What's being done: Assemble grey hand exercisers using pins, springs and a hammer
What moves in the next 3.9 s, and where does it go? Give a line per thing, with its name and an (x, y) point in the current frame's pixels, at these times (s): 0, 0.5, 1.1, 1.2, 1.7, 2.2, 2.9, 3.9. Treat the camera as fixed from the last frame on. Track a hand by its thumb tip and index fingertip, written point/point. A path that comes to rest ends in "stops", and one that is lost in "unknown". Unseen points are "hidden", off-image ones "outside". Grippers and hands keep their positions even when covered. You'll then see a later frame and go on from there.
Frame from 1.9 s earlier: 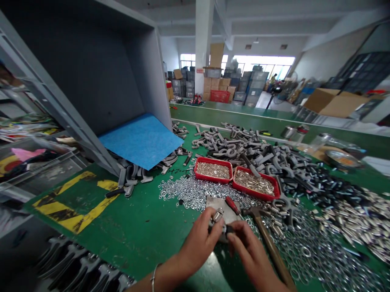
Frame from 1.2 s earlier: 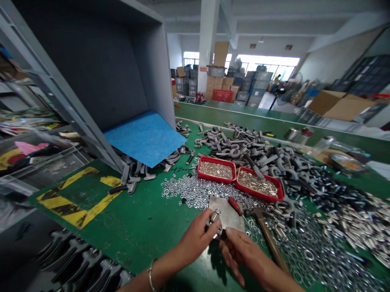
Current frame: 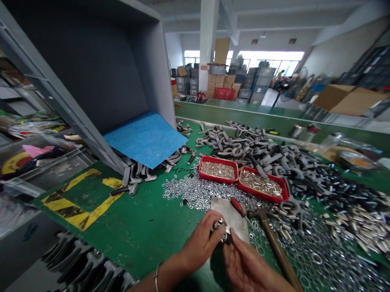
grey hand exerciser: (223, 234) (224, 236) (225, 223) (225, 223) (225, 223) (225, 223) (225, 223) (222, 217)
wooden-handled hammer: (274, 241) (274, 241) (274, 241) (274, 241) (274, 241) (274, 241) (274, 241) (252, 223)
red-handled pick tool: (238, 207) (238, 207) (238, 207) (238, 207) (234, 207) (272, 208) (266, 208) (267, 206)
left hand: (223, 226)/(224, 227) (221, 221)/(225, 223) (235, 217)/(233, 213) (241, 207)/(239, 202) (254, 183)/(252, 181) (273, 203)/(273, 201) (226, 197)/(228, 196) (224, 228)/(221, 198)
right hand: (231, 232)/(224, 258) (229, 237)/(230, 249) (248, 241)/(245, 247) (263, 245)/(257, 248) (245, 216)/(242, 215) (280, 211)/(273, 216) (271, 216)/(274, 216) (250, 220)/(247, 227)

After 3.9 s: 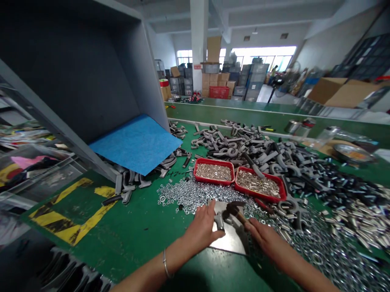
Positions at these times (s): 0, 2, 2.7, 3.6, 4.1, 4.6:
grey hand exerciser: (218, 221) (212, 262) (223, 262) (226, 256) (223, 223) (223, 223)
grey hooked exerciser handle: hidden (242, 270) (234, 282) (227, 269) hidden hidden
wooden-handled hammer: (249, 226) (266, 237) stops
left hand: (221, 232)/(217, 200) (215, 230)/(214, 229) (222, 239)/(222, 247) (231, 242)/(228, 236) (249, 180)/(247, 182) unknown
right hand: (246, 223)/(244, 230) (243, 257)/(237, 253) (230, 254)/(230, 256) (230, 242)/(224, 233) (257, 183)/(258, 187) (260, 178)/(259, 178)

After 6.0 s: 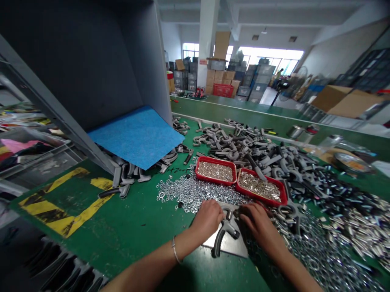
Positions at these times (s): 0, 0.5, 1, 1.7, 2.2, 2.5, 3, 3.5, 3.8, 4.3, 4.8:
wooden-handled hammer: (261, 243) (261, 243) (264, 237) (258, 230) (263, 241) (268, 245) stops
red-handled pick tool: (266, 211) (266, 211) (266, 211) (266, 211) (266, 211) (263, 208) (273, 203) (240, 208) (232, 207) (241, 202) (246, 213)
left hand: (223, 214)/(221, 217) (226, 217)/(224, 217) (231, 233)/(227, 216) (225, 235)/(227, 216) (226, 234)/(223, 203) (212, 221)/(214, 207) (215, 237)/(216, 219) (218, 233)/(216, 219) (219, 234)/(217, 219) (219, 236)/(215, 220) (207, 167)/(207, 169)

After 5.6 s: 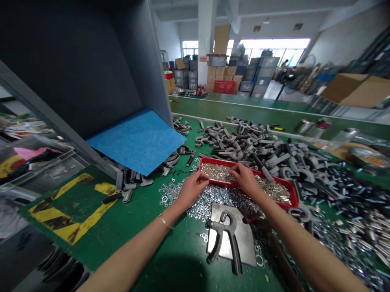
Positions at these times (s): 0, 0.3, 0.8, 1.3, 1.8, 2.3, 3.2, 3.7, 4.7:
left hand: (207, 181)/(208, 180) (198, 215)/(199, 219) (223, 227)/(222, 229) (225, 229)/(225, 229) (227, 229)/(223, 230) (223, 232)/(229, 228) (228, 179)/(230, 180) (223, 168)/(223, 169) (220, 165)/(224, 165)
right hand: (231, 173)/(231, 175) (234, 226)/(234, 230) (229, 230)/(227, 233) (230, 232)/(228, 234) (232, 235)/(227, 235) (237, 226)/(235, 230) (233, 232)/(229, 233) (233, 233)/(229, 234) (286, 268)/(292, 271)

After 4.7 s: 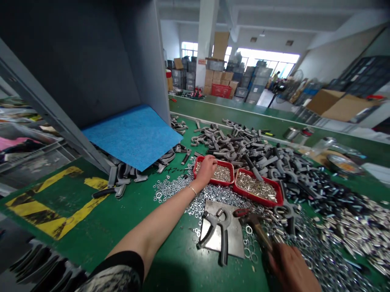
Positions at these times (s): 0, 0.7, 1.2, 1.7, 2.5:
wooden-handled hammer: (266, 243) (239, 230) (257, 238) (257, 237) (256, 235)
left hand: (215, 163)/(218, 163) (212, 188)/(212, 186) (223, 204)/(223, 207) (222, 207)/(222, 209) (223, 204)/(222, 207)
right hand: (271, 256)/(276, 259) (242, 235)/(239, 240) (254, 236)/(246, 233) unknown

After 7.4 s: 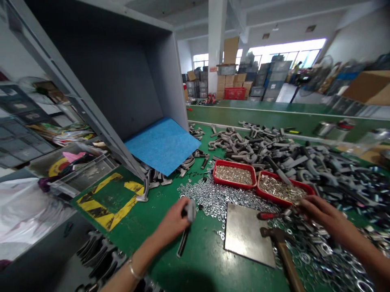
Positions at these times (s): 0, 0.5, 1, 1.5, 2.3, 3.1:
grey exerciser handle: (188, 221) (218, 215) (209, 207) (226, 216) (229, 216) (245, 241)
metal coil spring: (292, 210) (292, 206) (284, 207) (276, 199) (252, 216) (263, 234)
left hand: (189, 212)/(191, 208) (211, 212)/(215, 214) (218, 208)/(214, 211) (237, 213)/(235, 219) (240, 219)/(239, 217) (250, 253)/(250, 232)
right hand: (303, 199)/(301, 204) (298, 200)/(296, 205) (295, 207)/(287, 203) (282, 194)/(282, 193) (262, 217)/(258, 217) (265, 237)/(261, 231)

